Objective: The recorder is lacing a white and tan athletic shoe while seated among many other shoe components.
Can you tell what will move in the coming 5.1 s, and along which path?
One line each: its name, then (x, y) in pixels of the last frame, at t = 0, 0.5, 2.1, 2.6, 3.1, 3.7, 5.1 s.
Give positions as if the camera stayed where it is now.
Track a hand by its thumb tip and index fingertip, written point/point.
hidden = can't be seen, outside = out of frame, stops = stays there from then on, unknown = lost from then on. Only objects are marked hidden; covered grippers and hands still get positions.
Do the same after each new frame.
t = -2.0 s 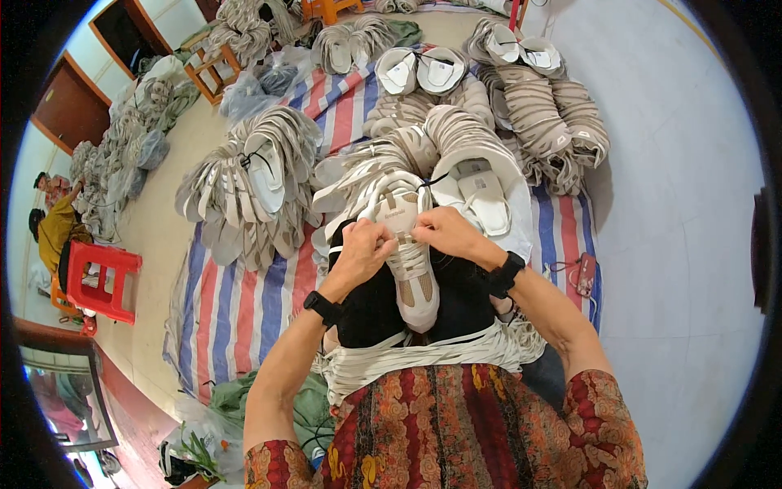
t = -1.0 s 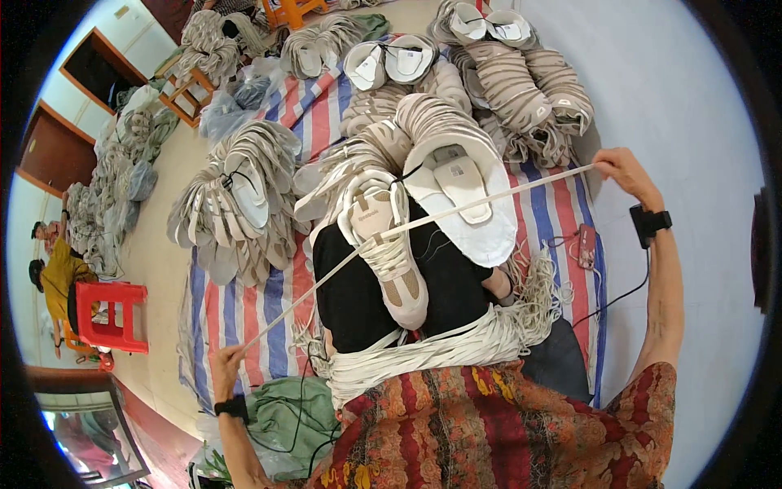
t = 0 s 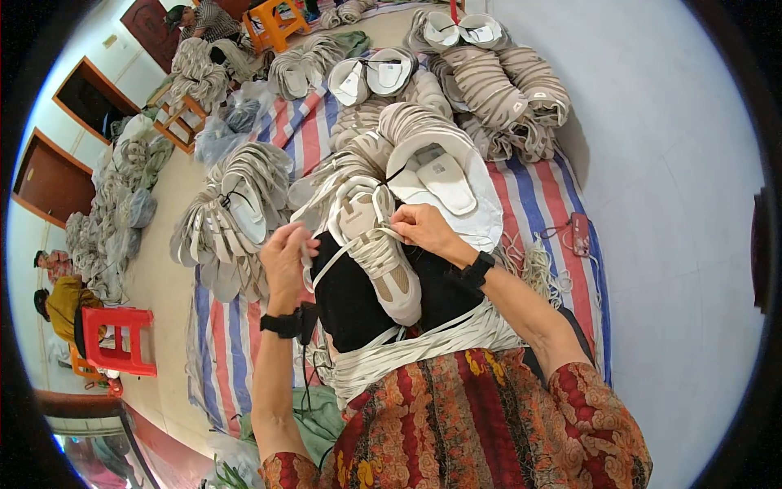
off-white flat shoelace: (370, 242) (380, 242) (370, 248) (374, 251) (374, 253) (387, 232) (384, 224)
left hand: (297, 229)/(298, 222) (372, 219)/(377, 220) (359, 248)/(364, 250) (360, 242)/(360, 245) (362, 246)/(360, 243) (360, 254)/(358, 255) (341, 263)/(337, 259)
right hand: (397, 225)/(393, 228) (399, 227)/(399, 230) (374, 238)/(369, 234) (374, 237)/(375, 231) (373, 242)/(367, 236) (486, 113)/(490, 106) (410, 185)/(405, 173)

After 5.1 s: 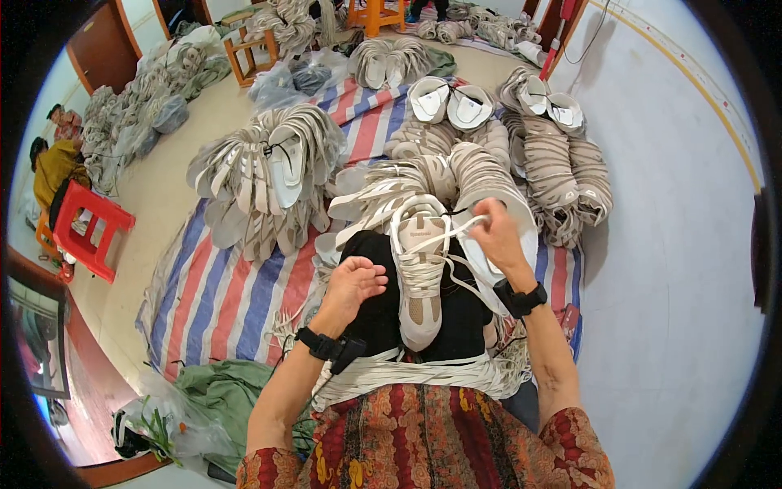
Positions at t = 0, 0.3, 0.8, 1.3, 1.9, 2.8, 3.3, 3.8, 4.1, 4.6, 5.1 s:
off-white flat shoelace: (428, 251) (434, 251) (434, 258) (419, 251) (413, 256) (410, 258) (412, 256) (423, 259) (387, 265) (407, 267) (416, 269)
left hand: (371, 268)/(368, 263) (406, 234)/(404, 230) (429, 255)/(428, 251) (317, 229)/(318, 228) (370, 246)/(370, 228) (387, 246)/(387, 240) (336, 268)/(339, 271) (220, 309)/(221, 306) (240, 263)/(243, 261) (395, 225)/(399, 225) (422, 240)/(426, 242)
right hand: (467, 227)/(466, 214) (456, 236)/(455, 219) (443, 256)/(438, 233) (469, 228)/(465, 219) (445, 284)/(450, 274) (434, 249)/(435, 242) (515, 236)/(513, 234) (628, 255)/(628, 247) (517, 288)/(520, 277) (435, 251)/(431, 254) (436, 250)/(435, 253)

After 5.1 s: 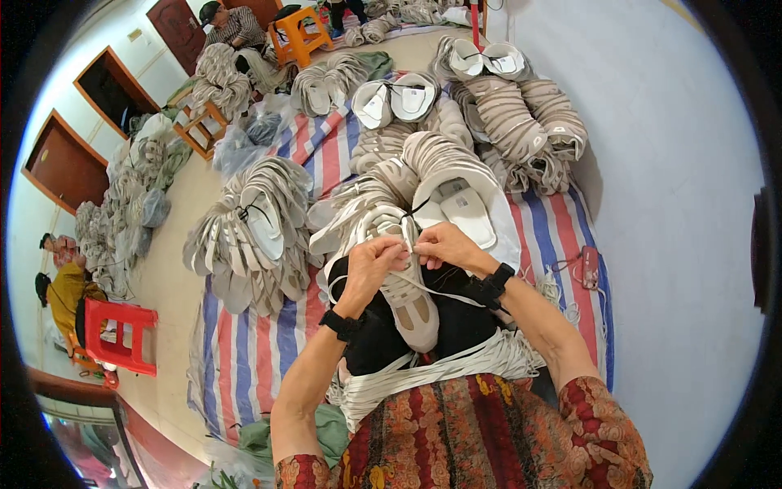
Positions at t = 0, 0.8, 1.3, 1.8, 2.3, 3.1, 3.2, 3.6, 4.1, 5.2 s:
off-white flat shoelace: (402, 274) (394, 281) (395, 281) (392, 278) (407, 256) (410, 273) (411, 271) (415, 277) (391, 257) (393, 259)
left hand: (396, 246)/(403, 246) (376, 273)/(379, 277) (376, 271)/(379, 275) (376, 267)/(373, 268) (379, 281)/(373, 274) (409, 246)/(405, 243) (410, 248)/(407, 244) (417, 255)/(415, 248) (278, 271)/(275, 271) (347, 271)/(341, 259)
right hand: (415, 250)/(418, 252) (390, 264)/(387, 257) (393, 265)/(386, 256) (387, 261)/(385, 258) (497, 186)/(497, 176) (426, 257)/(410, 236) (427, 255)/(410, 236) (427, 255)/(412, 235) (420, 248)/(416, 238) (481, 213)/(486, 210)

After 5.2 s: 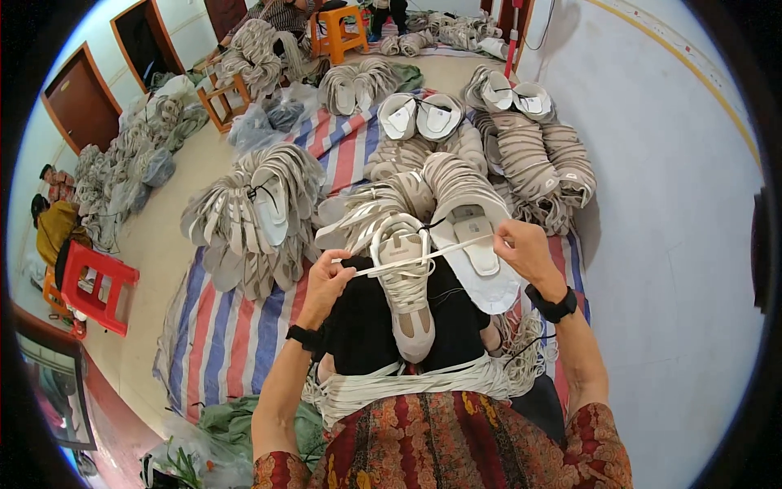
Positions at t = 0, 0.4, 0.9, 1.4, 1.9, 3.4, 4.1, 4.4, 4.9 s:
off-white flat shoelace: (403, 267) (403, 269) (395, 275) (400, 275) (408, 274) (399, 278) (421, 273) (420, 274) (399, 262)
left hand: (354, 269)/(350, 256) (336, 280)/(333, 275) (286, 319)/(286, 315) (326, 233)/(329, 228) (416, 241)/(420, 245) (384, 265)/(379, 263) (416, 252)/(415, 250) (423, 253)/(422, 251) (317, 258)/(313, 250)
right hand: (496, 238)/(500, 237) (528, 242)/(527, 237) (484, 278)/(484, 271) (437, 257)/(436, 261) (428, 251)/(433, 257) (396, 260)/(395, 256) (438, 255)/(435, 246) stops

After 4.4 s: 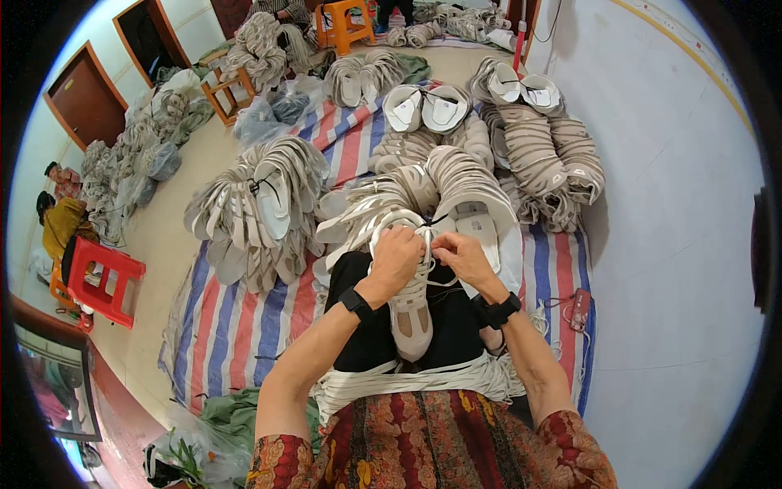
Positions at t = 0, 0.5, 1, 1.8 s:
off-white flat shoelace: (418, 271) (397, 259) (403, 263) (402, 267)
left hand: (421, 250)/(420, 248) (315, 255)/(310, 247) (378, 279)/(382, 267) (384, 302)/(384, 289)
right hand: (436, 249)/(434, 247) (431, 249)/(431, 244) (428, 259)/(424, 249) (420, 287)/(422, 273)

